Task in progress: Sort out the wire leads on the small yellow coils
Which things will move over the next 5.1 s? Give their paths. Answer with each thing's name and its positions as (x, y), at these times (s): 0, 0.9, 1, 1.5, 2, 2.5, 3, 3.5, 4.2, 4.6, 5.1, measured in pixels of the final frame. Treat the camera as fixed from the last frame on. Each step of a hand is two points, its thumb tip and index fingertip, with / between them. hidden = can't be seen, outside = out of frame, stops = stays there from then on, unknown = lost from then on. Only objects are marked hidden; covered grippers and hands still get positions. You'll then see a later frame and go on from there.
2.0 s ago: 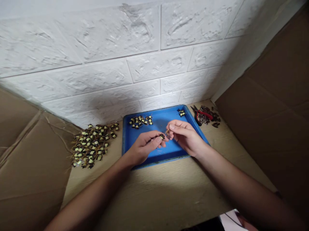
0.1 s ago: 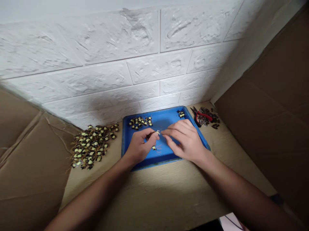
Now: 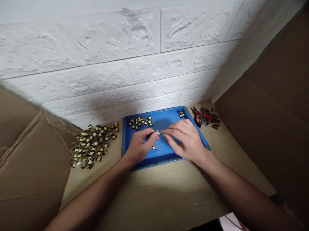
right hand: (167, 138)/(162, 135) (165, 135)/(163, 138) (165, 135)/(163, 139) (165, 136)/(164, 140) (165, 140)/(164, 143) (166, 138)/(164, 138) (166, 137)/(164, 140) (165, 139)/(164, 142) (168, 132)/(168, 137) (164, 134)/(163, 134) (168, 130)/(168, 134)

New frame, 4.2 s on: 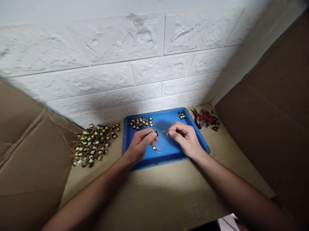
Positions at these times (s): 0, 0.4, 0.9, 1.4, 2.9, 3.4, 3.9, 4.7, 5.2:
left hand: (155, 134)/(157, 143) (157, 135)/(158, 144) (157, 136)/(158, 145) (157, 136)/(158, 146) (158, 137)/(158, 147) (159, 137)/(158, 146) (160, 138)/(159, 147) stops
right hand: (169, 132)/(169, 137) (165, 134)/(164, 134) (169, 130)/(169, 134) (170, 137)/(167, 135) (169, 140)/(165, 139) (169, 143)/(163, 140) (167, 139)/(163, 138) (168, 140)/(163, 140) (166, 139)/(163, 139)

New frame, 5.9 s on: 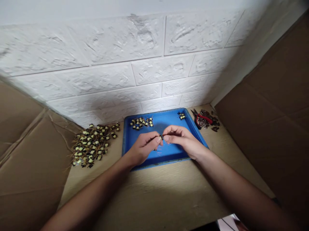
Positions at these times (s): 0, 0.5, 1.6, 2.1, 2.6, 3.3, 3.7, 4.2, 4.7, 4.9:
left hand: (160, 139)/(161, 147) (162, 140)/(162, 149) (160, 139)/(154, 148) (161, 140)/(155, 149) stops
right hand: (163, 138)/(165, 137) (164, 139)/(164, 136) (167, 144)/(163, 141) (167, 141)/(165, 140) stops

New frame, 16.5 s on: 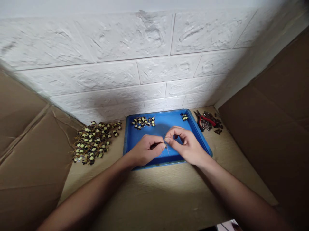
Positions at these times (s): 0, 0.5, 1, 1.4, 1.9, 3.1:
left hand: (165, 145)/(156, 153) (163, 141)/(157, 149) (163, 141)/(158, 150) (163, 143)/(158, 151) (162, 140)/(159, 148) (163, 141)/(162, 150)
right hand: (167, 138)/(168, 142) (168, 139)/(170, 144) (167, 137)/(169, 142) (166, 138)/(168, 143) (165, 145)/(161, 130) (166, 142)/(167, 143)

